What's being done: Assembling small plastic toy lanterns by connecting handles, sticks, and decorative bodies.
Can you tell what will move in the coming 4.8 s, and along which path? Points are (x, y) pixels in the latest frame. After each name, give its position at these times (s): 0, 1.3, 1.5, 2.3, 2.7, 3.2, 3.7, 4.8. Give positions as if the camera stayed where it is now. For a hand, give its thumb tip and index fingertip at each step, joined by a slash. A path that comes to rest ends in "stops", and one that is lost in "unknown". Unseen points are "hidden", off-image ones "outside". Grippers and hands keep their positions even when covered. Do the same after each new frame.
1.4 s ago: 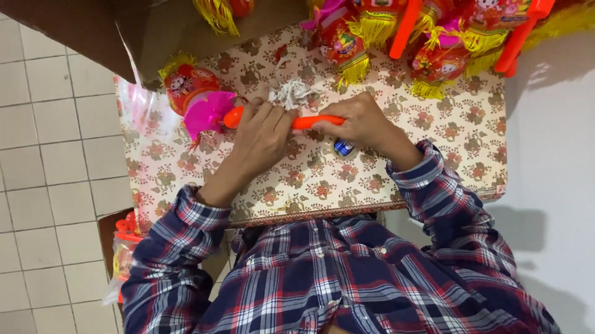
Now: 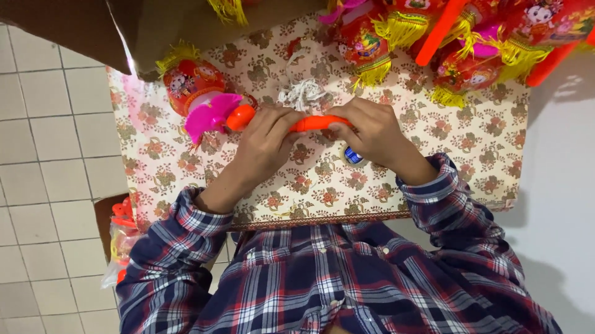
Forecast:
orange plastic lantern handle: (318, 122) (316, 125) (320, 123) (303, 132) (330, 139) stops
blue and white battery: (351, 154) (351, 154) (351, 154) (355, 150) (357, 148) (375, 108) (369, 123) hidden
blue and white battery: (357, 157) (357, 157) (357, 157) (360, 155) (361, 154) (375, 118) (372, 128) (364, 133)
left hand: (305, 130)/(304, 114) (306, 131)/(303, 117) (303, 128)/(296, 121) (311, 140)/(320, 117) (327, 140)/(346, 131) (338, 140)/(340, 127) (342, 139)/(341, 127) (342, 143)/(344, 130)
right hand: (330, 124)/(328, 113) (324, 128)/(323, 114) (322, 127)/(322, 119) (326, 146)/(328, 131) (364, 158)/(363, 134) (376, 113)/(381, 99) (368, 129)/(374, 112) (362, 142)/(375, 126)

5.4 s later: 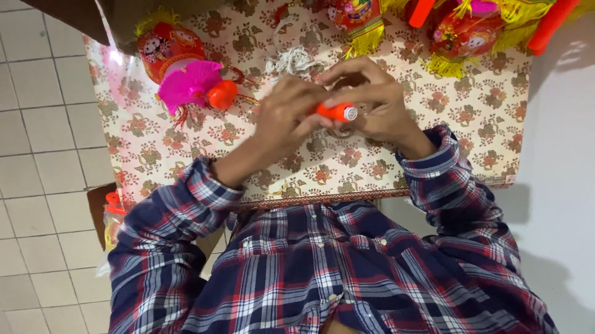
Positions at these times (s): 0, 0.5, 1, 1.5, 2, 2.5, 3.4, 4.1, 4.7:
red toy lantern with pink top: (177, 62) (177, 62) (192, 63) (186, 66) stops
orange plastic lantern handle: (335, 111) (358, 90) (341, 92) (331, 96) (327, 105) (328, 104) (329, 97) stops
blue and white battery: (351, 113) (355, 77) (321, 92) hidden hidden hidden hidden hidden hidden
left hand: (328, 122)/(329, 97) (268, 112)/(282, 100) (310, 97)/(315, 80) (310, 101)/(311, 90) (313, 109)/(319, 99) (314, 108)/(315, 94) (305, 102)/(305, 86) (304, 100)/(304, 83) (307, 106)/(303, 85)
right hand: (330, 123)/(326, 104) (365, 86)/(333, 76) (326, 103)/(327, 84) (320, 101)/(325, 89) (318, 105)/(322, 98) (319, 110)/(318, 97) (338, 95)/(329, 87) (342, 95)/(336, 78) (350, 85)/(349, 94)

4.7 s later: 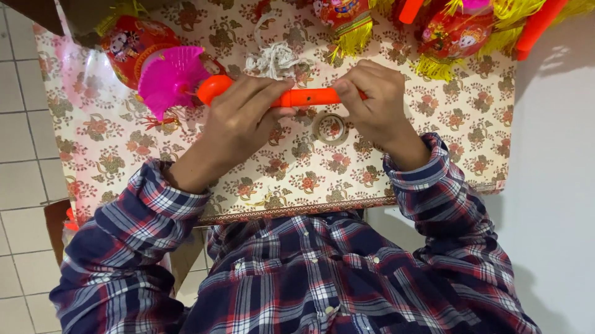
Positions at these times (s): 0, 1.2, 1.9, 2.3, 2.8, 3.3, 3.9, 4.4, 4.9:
red toy lantern with pink top: (151, 59) (151, 59) (151, 59) (159, 58) (235, 78) (250, 92) (254, 95) (190, 102) (152, 74)
orange plastic lantern handle: (321, 96) (311, 95) (311, 82) (321, 76) (345, 70) (350, 75) (353, 83) (337, 84) (324, 87)
left hand: (293, 107)/(288, 83) (290, 104)/(283, 81) (109, 60)/(136, 13) (163, 85)/(136, 11) (201, 86)/(201, 70) (220, 95)/(233, 105) (224, 104)/(218, 77) (212, 136)/(168, 80) (159, 107)/(120, 42)
right hand: (340, 83)/(338, 96) (324, 103)/(320, 89) (335, 79)/(314, 81) (340, 68)/(318, 68) (358, 69)/(321, 60) (364, 80)/(343, 101) (376, 83)/(348, 111) (334, 94)/(333, 96) (324, 97)/(316, 68)

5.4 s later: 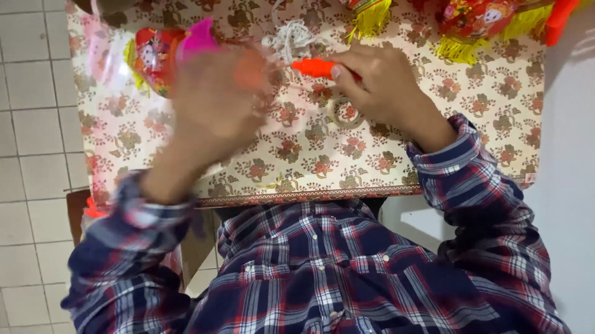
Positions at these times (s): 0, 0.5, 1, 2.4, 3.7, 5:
orange plastic lantern handle: (327, 70) (336, 87) (325, 92) (326, 89) (327, 89) (381, 70)
left hand: (245, 81)/(248, 101) (315, 78)/(308, 67) (306, 99)/(297, 91) (308, 93)/(301, 81) (309, 95)/(296, 87) (308, 98)/(304, 95)
right hand: (337, 68)/(326, 65) (326, 90)/(327, 78) (318, 100)/(317, 84) (325, 96)/(326, 82) (322, 96)/(322, 80) (359, 95)/(359, 87)

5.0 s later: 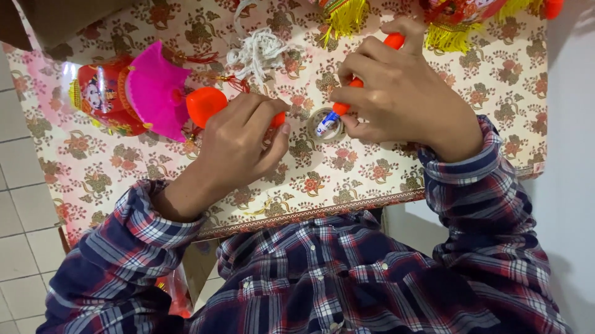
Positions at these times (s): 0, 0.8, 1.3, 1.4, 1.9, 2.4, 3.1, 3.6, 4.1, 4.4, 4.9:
orange plastic lantern handle: (364, 76) (368, 81) (358, 85) (364, 78) (319, 97) (315, 103) (310, 115) (316, 103) (313, 106) (312, 106) (315, 103)
blue and white battery: (327, 123) (315, 127) stops
left hand: (285, 119)/(280, 115) (284, 124)/(280, 116) (287, 123)/(283, 115) (289, 121)/(283, 114) (295, 129)/(283, 109) (296, 128)/(284, 108) (298, 126)/(288, 114) (291, 119)/(277, 101) stops
right hand: (343, 107)/(342, 98) (346, 120)/(347, 101) (341, 112)/(334, 108) (343, 103)/(334, 101) (309, 110)/(309, 92) (300, 116)/(296, 104) (297, 124)/(296, 102) (308, 109)/(318, 94) (304, 133)/(315, 90) (318, 114)/(313, 86) (315, 113)/(323, 89)

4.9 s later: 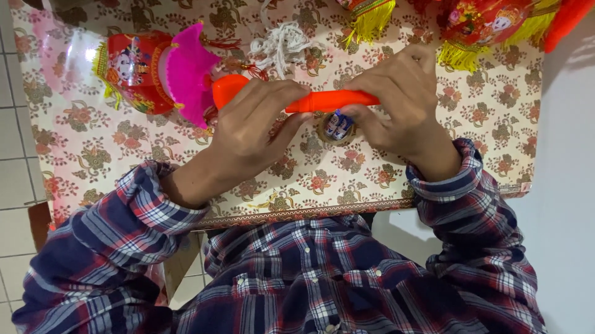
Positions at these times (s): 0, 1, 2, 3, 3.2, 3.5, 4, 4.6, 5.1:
red toy lantern with pink top: (155, 73) (155, 73) (155, 73) (155, 73) (155, 73) (172, 83) (151, 113) (207, 126) (264, 79)
orange plastic lantern handle: (342, 99) (344, 98) (343, 101) (334, 117) (333, 92) (334, 78) (325, 75) (289, 57) hidden
white stringy cloth: (281, 45) (281, 45) (281, 45) (281, 45) (281, 45) (281, 45) (281, 45) (274, 20) (298, 67)
left hand: (313, 115)/(305, 92) (313, 115)/(305, 91) (316, 119)/(306, 93) (314, 121)/(300, 103) (184, 76)/(207, 32) (195, 123)/(162, 30) (167, 143)/(135, 80) (197, 158)/(192, 89) (271, 85)/(268, 43)
right hand: (342, 110)/(348, 88) (354, 110)/(353, 81) (352, 104)/(352, 87) (334, 123)/(333, 113) (342, 100)/(343, 90) (338, 84)/(346, 72) (327, 80)/(331, 65) (296, 21)/(282, 15) (319, 61)/(299, 42)

